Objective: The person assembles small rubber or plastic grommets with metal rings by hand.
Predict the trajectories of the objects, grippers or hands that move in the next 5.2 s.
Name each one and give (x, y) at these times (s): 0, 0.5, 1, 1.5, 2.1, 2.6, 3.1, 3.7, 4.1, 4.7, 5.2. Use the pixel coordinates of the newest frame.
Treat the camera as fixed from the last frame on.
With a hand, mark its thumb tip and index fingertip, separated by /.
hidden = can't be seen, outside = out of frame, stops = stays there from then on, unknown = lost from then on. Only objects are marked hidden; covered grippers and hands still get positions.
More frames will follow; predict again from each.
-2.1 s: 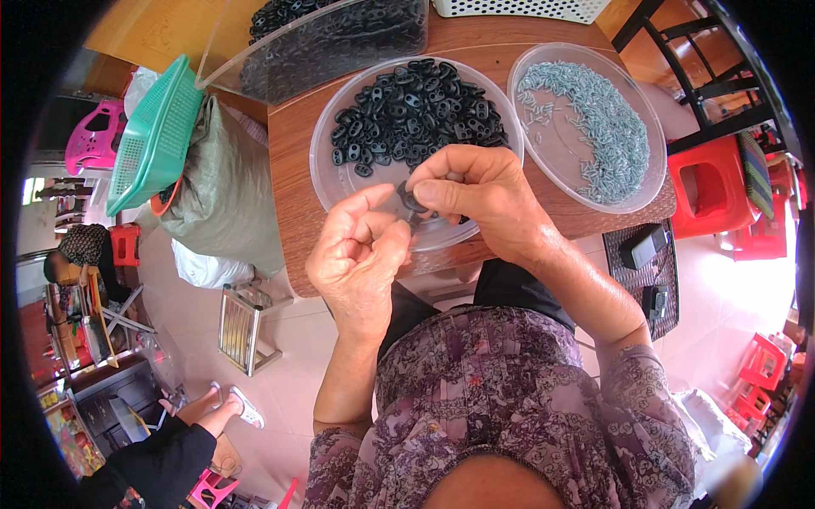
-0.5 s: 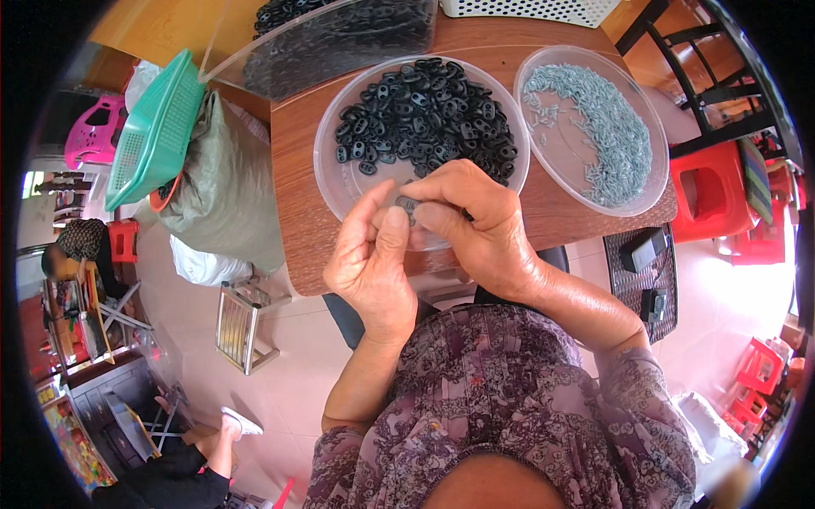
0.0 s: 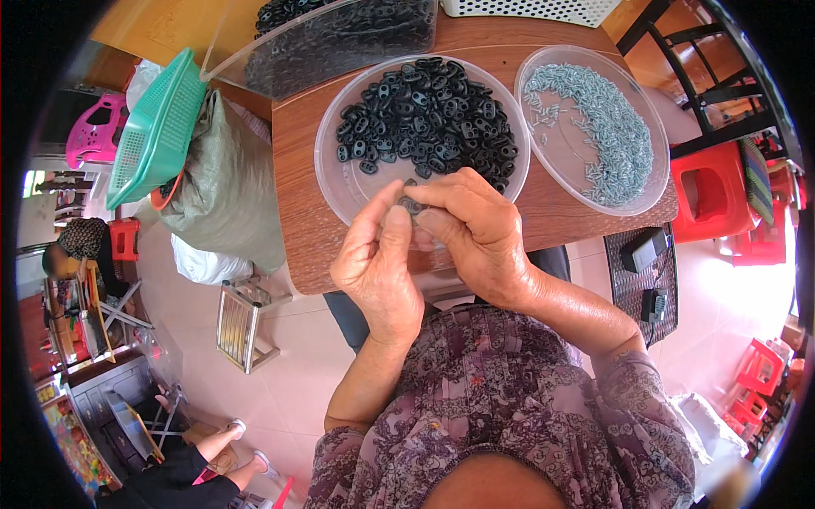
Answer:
black oval plastic piece: (410, 207) (407, 209) (414, 214) (412, 223) (409, 223) (412, 228) (413, 232) (406, 229) stops
black plastic insert with metal pin: (413, 219) (410, 220) (415, 226) (413, 234) (410, 233) (414, 239) (416, 243) (411, 240) stops
left hand: (401, 209)/(397, 184) (395, 212)/(393, 190) (408, 226)/(395, 192) (404, 237)/(390, 203) (401, 236)/(383, 207) (398, 239)/(394, 211) (405, 245)/(398, 212) (398, 241)/(390, 208) (398, 240)/(384, 212) (389, 242)/(382, 212) (398, 246)/(382, 213)
right hand: (432, 217)/(419, 193) (425, 232)/(423, 201) (425, 239)/(426, 202) (424, 245)/(420, 204) (423, 242)/(418, 205) (431, 237)/(425, 212) (429, 227)/(421, 215) (423, 230)/(418, 219) (421, 231)/(415, 220) (420, 253)/(416, 218) (420, 248)/(418, 214)

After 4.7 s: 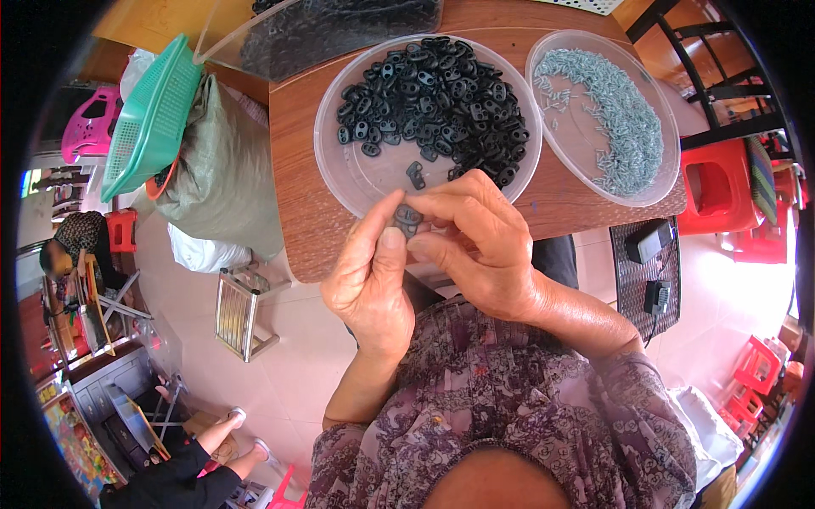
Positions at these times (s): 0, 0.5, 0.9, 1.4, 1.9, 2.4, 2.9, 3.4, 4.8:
black oval plastic piece: (407, 218) (411, 218) (409, 219) (414, 223) (418, 217) (414, 216) (421, 183) hidden hidden
black plastic insert with metal pin: (409, 229) (412, 229) (409, 229) (414, 232) (417, 225) (412, 224) (419, 191) hidden hidden
left hand: (394, 228)/(386, 197) (404, 232)/(387, 197) (399, 233)/(386, 201) (399, 237)/(388, 206) (400, 229)/(390, 204) (398, 233)/(388, 207) (396, 205)/(385, 181) outside (359, 169)/(370, 156)
right hand: (427, 240)/(424, 203) (426, 235)/(426, 199) (426, 235)/(426, 202) (419, 242)/(424, 201) (425, 229)/(427, 198) (423, 225)/(422, 197) (429, 198)/(432, 174) outside (435, 186)/(434, 179)

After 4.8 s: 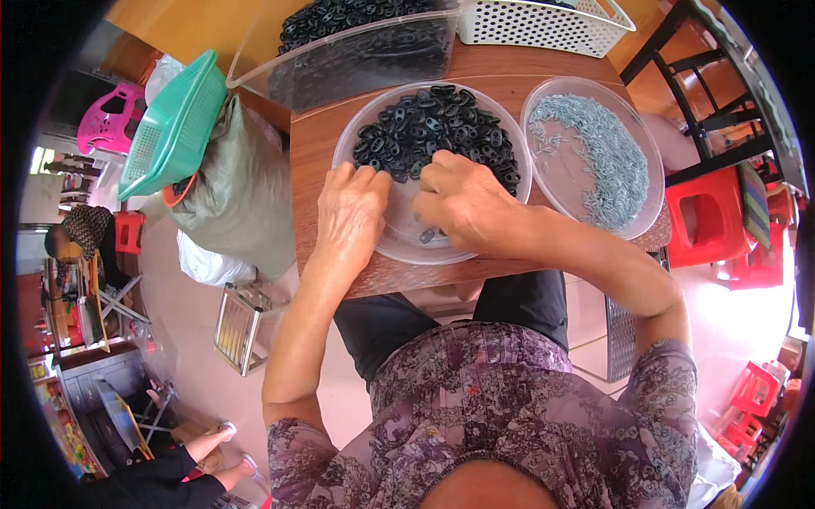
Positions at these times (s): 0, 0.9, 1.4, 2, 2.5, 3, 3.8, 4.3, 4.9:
left hand: (371, 200)/(382, 189) (411, 216)/(417, 204) (416, 214)/(414, 210) (446, 222)/(441, 200) (451, 235)/(447, 217) (451, 230)/(447, 216) (449, 227)/(445, 217) stops
right hand: (438, 220)/(437, 214) (552, 178)/(552, 167) (547, 158)/(544, 153) (564, 157)/(562, 153) (563, 158)/(561, 154) (571, 160)/(570, 156) (571, 132)/(569, 130) (554, 128)/(557, 127) (561, 131)/(567, 132)

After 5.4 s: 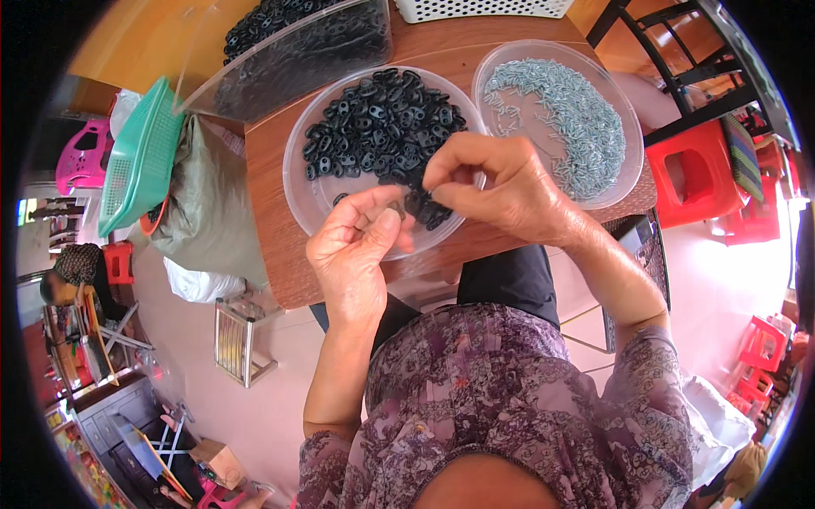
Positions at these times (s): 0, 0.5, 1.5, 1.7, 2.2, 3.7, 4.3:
small black plastic insert: (395, 209) (388, 218) (377, 224) (373, 224) (343, 242) (374, 233) (380, 232)
small silver metal pin: (429, 193) (399, 215) (382, 218) (377, 220) (351, 238) (377, 226) (383, 227)
left hand: (398, 211)/(395, 194) (390, 221)/(387, 203) (378, 229)/(375, 215) (373, 231)/(371, 215) (347, 244)/(337, 226) (364, 230)/(350, 209) (371, 234)/(353, 210)
right hand: (445, 188)/(440, 182) (412, 213)/(408, 202) (395, 222)/(392, 211) (393, 223)/(394, 216) (384, 207)/(387, 206) (389, 198)/(377, 196) (391, 206)/(381, 200)

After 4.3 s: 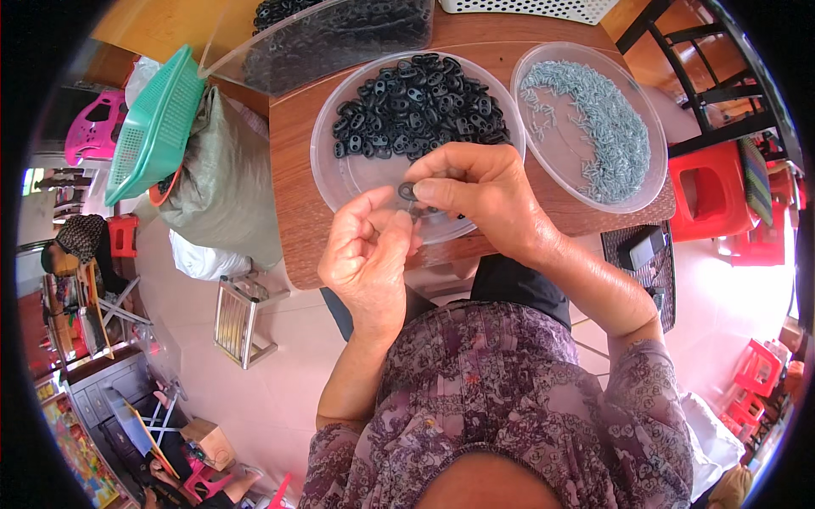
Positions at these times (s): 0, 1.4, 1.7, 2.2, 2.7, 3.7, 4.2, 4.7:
small black plastic insert: (411, 215) (415, 216) (421, 218) (416, 225) (417, 226) (427, 210) (524, 32) hidden
black oval plastic piece: (409, 191) (414, 204) (420, 206) (417, 215) (419, 217) (428, 204) (525, 28) hidden
left hand: (402, 216)/(385, 191) (404, 212)/(399, 181) (414, 218)/(407, 186) (410, 222)/(396, 194) (407, 230)/(396, 196) (399, 216)/(394, 196) (410, 211)/(405, 198) (415, 217)/(415, 205)
right hand: (425, 190)/(414, 183) (434, 223)/(430, 189) (434, 226)/(434, 188) (429, 232)/(432, 196) (430, 237)/(435, 203) (449, 209)/(447, 197) (534, 32)/(534, 32) outside

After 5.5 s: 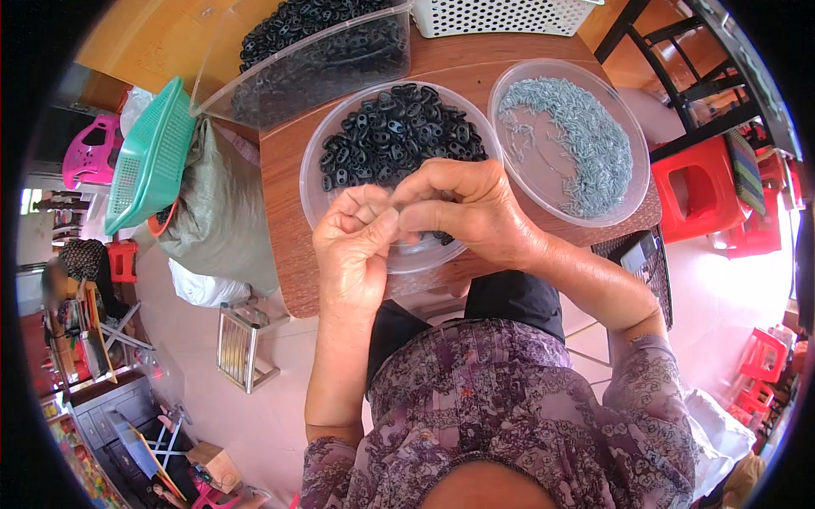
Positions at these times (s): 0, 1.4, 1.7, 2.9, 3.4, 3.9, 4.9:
small black plastic insert: hidden (408, 232) (407, 232) (402, 232) (404, 238) (396, 241) (350, 238)
small silver metal pin: hidden hidden hidden (413, 228) (412, 232) (399, 237) (359, 233)
left hand: (390, 210)/(384, 197) (406, 230)/(402, 224) unknown
right hand: (411, 219)/(404, 211) (548, 139)/(545, 132) (546, 144)/(546, 136) (426, 228)/(425, 221) (422, 237)/(415, 213) (414, 234)/(409, 218) (450, 186)/(446, 176)

